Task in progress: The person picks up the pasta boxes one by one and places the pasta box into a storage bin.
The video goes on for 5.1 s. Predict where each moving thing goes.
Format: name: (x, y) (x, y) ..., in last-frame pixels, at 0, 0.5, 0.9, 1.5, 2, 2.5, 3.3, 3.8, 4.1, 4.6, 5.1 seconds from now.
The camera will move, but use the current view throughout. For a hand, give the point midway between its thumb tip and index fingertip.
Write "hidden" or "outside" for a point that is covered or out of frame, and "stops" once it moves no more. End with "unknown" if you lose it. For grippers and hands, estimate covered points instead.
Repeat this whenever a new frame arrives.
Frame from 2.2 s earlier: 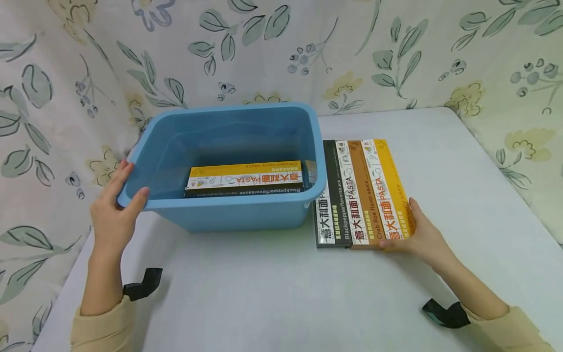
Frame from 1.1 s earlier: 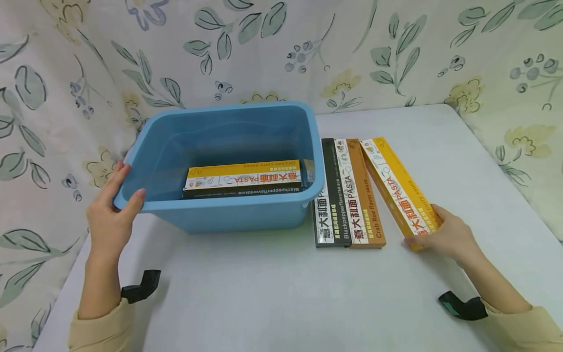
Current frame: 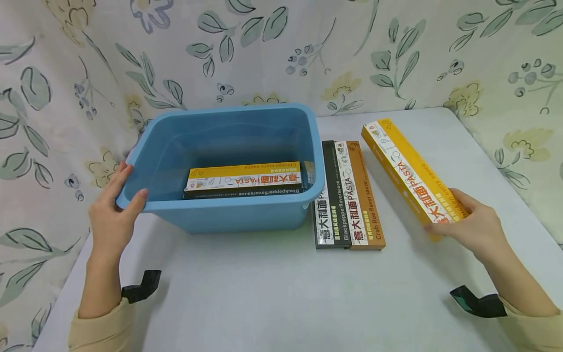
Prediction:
yellow pasta box: (413, 176) (419, 168) (420, 161) (414, 156) (407, 153) (398, 154) (359, 161) (333, 165) (322, 166) (312, 168) (303, 165)
right hand: (439, 205) (446, 198) (454, 190) (452, 187) (456, 185) (451, 185) (412, 183) (387, 180) (378, 180) (366, 175) (356, 167)

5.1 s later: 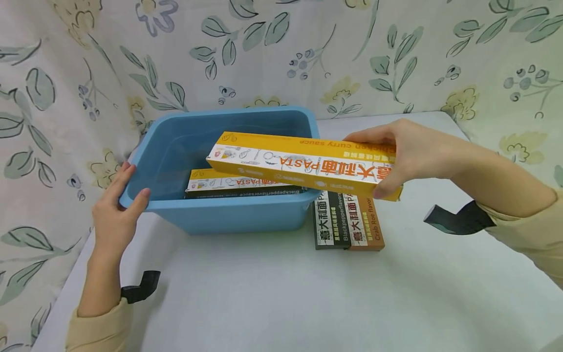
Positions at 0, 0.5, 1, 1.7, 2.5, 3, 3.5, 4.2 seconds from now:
yellow pasta box: (304, 165) (288, 162) (274, 155) (262, 171) (251, 179) (244, 179) (238, 190) (238, 190)
right hand: (356, 168) (332, 159) (313, 149) (295, 162) (275, 178) (265, 172) (257, 166) (273, 143)

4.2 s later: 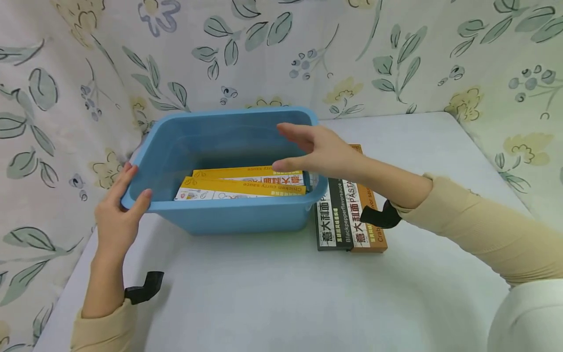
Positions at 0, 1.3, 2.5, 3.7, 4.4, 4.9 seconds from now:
right hand: (276, 143) (340, 145) (383, 168) (367, 211) (367, 221) (376, 222)

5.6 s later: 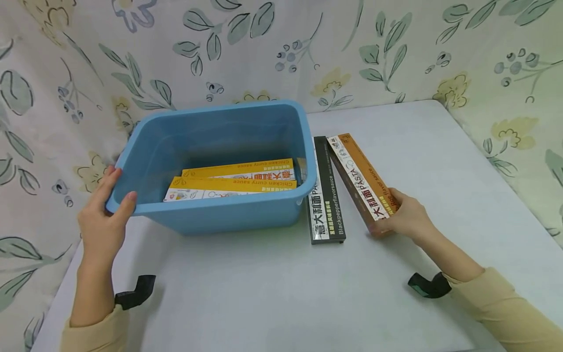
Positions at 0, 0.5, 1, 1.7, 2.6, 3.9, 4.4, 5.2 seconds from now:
brown pasta box: (362, 182) (371, 172) (383, 153) (380, 147) (372, 138) (347, 137) (322, 143) (293, 150)
right hand: (381, 208) (392, 197) (408, 180) (413, 173) (417, 163) (399, 155) (375, 156) (336, 150)

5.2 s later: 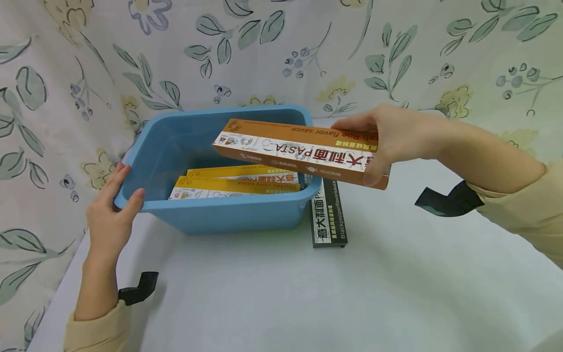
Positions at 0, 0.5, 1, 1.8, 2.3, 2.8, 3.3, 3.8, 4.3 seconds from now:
brown pasta box: (301, 153) (290, 151) (279, 148) (268, 158) (262, 158) (253, 159) (244, 164) (244, 159) (240, 169)
right hand: (343, 154) (326, 148) (310, 144) (288, 152) (280, 159) (271, 158) (264, 161) (265, 153) (256, 133)

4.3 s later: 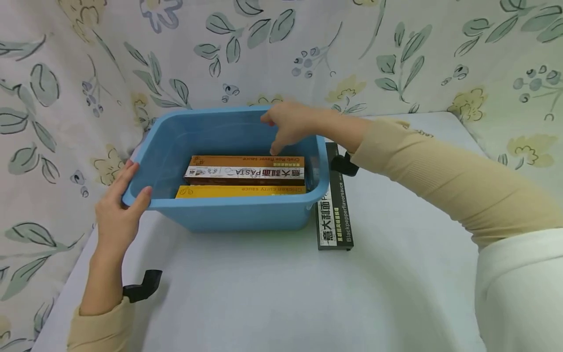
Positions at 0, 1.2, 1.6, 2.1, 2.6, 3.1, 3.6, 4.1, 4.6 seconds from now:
black pasta box: (333, 196) (333, 196) (333, 196) (333, 196) (333, 196) (333, 196) (334, 194) (344, 190) (354, 184)
right hand: (264, 134) (329, 114) (351, 137) (349, 179) (344, 206) (337, 213) (329, 220) (350, 212) (364, 207)

